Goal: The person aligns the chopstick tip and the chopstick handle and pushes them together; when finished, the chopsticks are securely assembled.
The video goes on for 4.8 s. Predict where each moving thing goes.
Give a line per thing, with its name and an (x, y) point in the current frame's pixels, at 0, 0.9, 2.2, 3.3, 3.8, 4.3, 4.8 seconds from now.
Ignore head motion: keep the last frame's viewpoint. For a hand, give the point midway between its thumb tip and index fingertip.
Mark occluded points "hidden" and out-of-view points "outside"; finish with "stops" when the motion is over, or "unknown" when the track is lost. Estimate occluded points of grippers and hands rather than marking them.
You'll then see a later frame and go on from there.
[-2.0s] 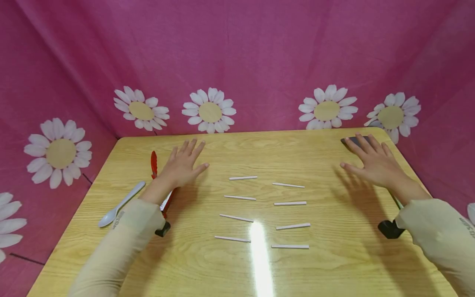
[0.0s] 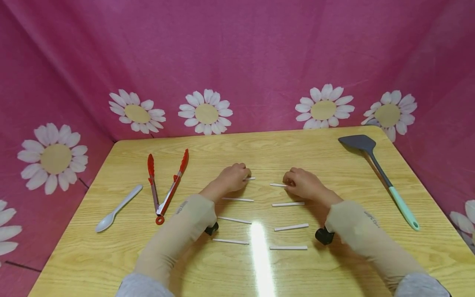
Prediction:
white chopstick tip: (246, 179) (246, 178) (255, 178) (256, 176) stops
left hand: (251, 178) (248, 177) (259, 177) stops

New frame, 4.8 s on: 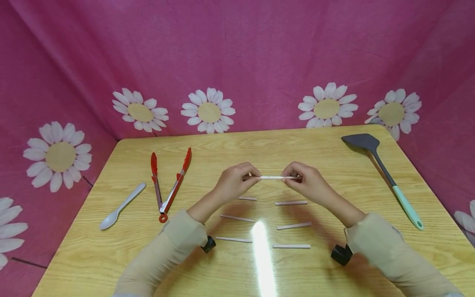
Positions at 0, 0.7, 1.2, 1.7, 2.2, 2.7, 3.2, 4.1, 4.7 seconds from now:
white chopstick tip: (262, 177) (263, 166) (306, 169) (339, 176) (348, 179) stops
white chopstick handle: (286, 177) (289, 173) (331, 181) (359, 194) (362, 206) (362, 209) stops
white chopstick tip: (244, 198) (244, 198) (244, 198) (244, 198) (244, 198) (244, 198) (244, 198) (243, 197) (248, 189)
white chopstick handle: (292, 203) (292, 203) (292, 203) (292, 203) (292, 203) (292, 203) (292, 203) (290, 202) (289, 190)
left hand: (263, 177) (259, 161) (247, 163) (248, 164) (249, 171) (247, 176) (246, 186) (244, 195) (248, 188)
right hand: (283, 177) (293, 175) (332, 182) (357, 194) (360, 205) (346, 189) (302, 194) (293, 200) (292, 190)

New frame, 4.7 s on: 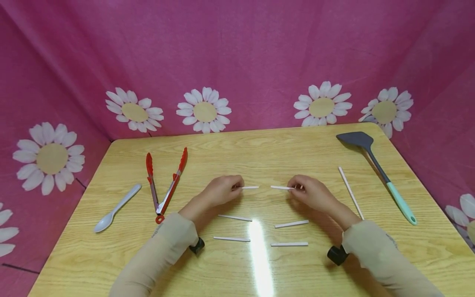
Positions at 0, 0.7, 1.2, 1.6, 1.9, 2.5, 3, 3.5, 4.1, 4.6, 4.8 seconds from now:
white chopstick tip: (246, 188) (250, 186) (251, 186) (249, 183) (251, 182) (253, 182) (255, 180) (256, 173) (314, 164) (323, 180) (326, 182)
white chopstick handle: (286, 188) (281, 186) (280, 186) (279, 184) (280, 183) (282, 183) (283, 181) (284, 180) (330, 188) (340, 204) (341, 207)
left hand: (245, 187) (248, 186) (249, 185) (250, 183) (253, 182) (255, 182) (256, 181) (255, 168) (238, 166) (242, 172) (241, 172)
right hand: (289, 188) (285, 185) (283, 185) (282, 183) (281, 183) (282, 183) (283, 183) (292, 183) (331, 192) (340, 206) (340, 207)

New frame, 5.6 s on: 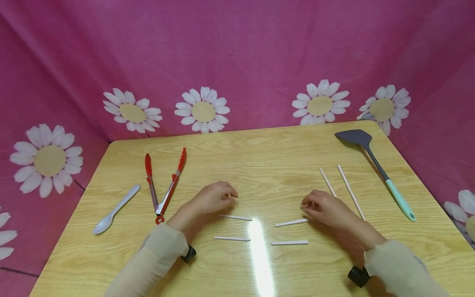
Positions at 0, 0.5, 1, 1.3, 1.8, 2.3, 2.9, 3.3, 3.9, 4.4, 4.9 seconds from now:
white chopstick tip: (235, 217) (239, 217) (239, 217) (240, 212) (245, 193) (248, 188) (250, 186) (252, 186) stops
white chopstick handle: (292, 223) (291, 223) (291, 222) (291, 216) (283, 195) (280, 188) (279, 185) stops
left hand: (239, 197) (242, 211) (240, 214) (241, 208) (245, 192) (247, 187) (250, 185) (254, 185) stops
right hand: (303, 206) (289, 219) (292, 219) (291, 213) (284, 194) (281, 188) (280, 185) stops

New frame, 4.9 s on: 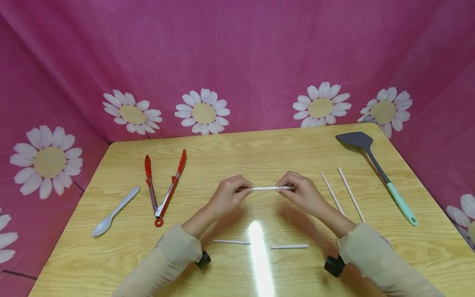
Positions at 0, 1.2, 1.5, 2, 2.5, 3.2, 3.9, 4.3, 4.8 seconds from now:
white chopstick tip: (254, 189) (251, 185) (254, 184) (258, 184) (267, 177) (314, 187) stops
white chopstick handle: (280, 187) (276, 181) (279, 181) (285, 181) (296, 183) (328, 209) (328, 220) (328, 229) (328, 229)
left hand: (256, 188) (255, 189) (257, 189) (258, 188) (255, 175) (248, 180) (243, 188) (242, 216) (239, 236)
right hand: (278, 188) (277, 188) (279, 188) (279, 187) (293, 187) (324, 211) (315, 216) (293, 234) (289, 242)

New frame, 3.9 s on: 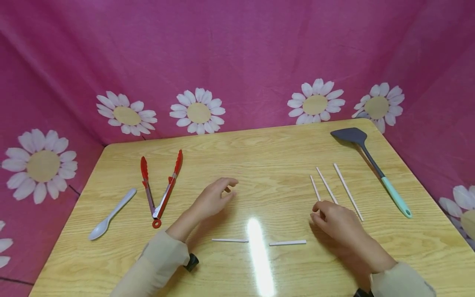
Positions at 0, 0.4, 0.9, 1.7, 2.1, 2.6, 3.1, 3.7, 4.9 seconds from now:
white chopstick tip: (230, 240) (230, 240) (233, 240) (234, 224) (238, 197) (245, 190) (248, 190) (250, 189) (251, 192)
white chopstick handle: (288, 243) (288, 243) (285, 244) (286, 219) (283, 195) (279, 190) stops
left hand: (240, 187) (240, 214) (237, 234) (237, 222) (241, 198) (247, 190) (249, 190) (253, 189) (254, 192)
right hand: (312, 212) (290, 231) (286, 238) (288, 217) (285, 194) (282, 189) (280, 188) (278, 187) (277, 192)

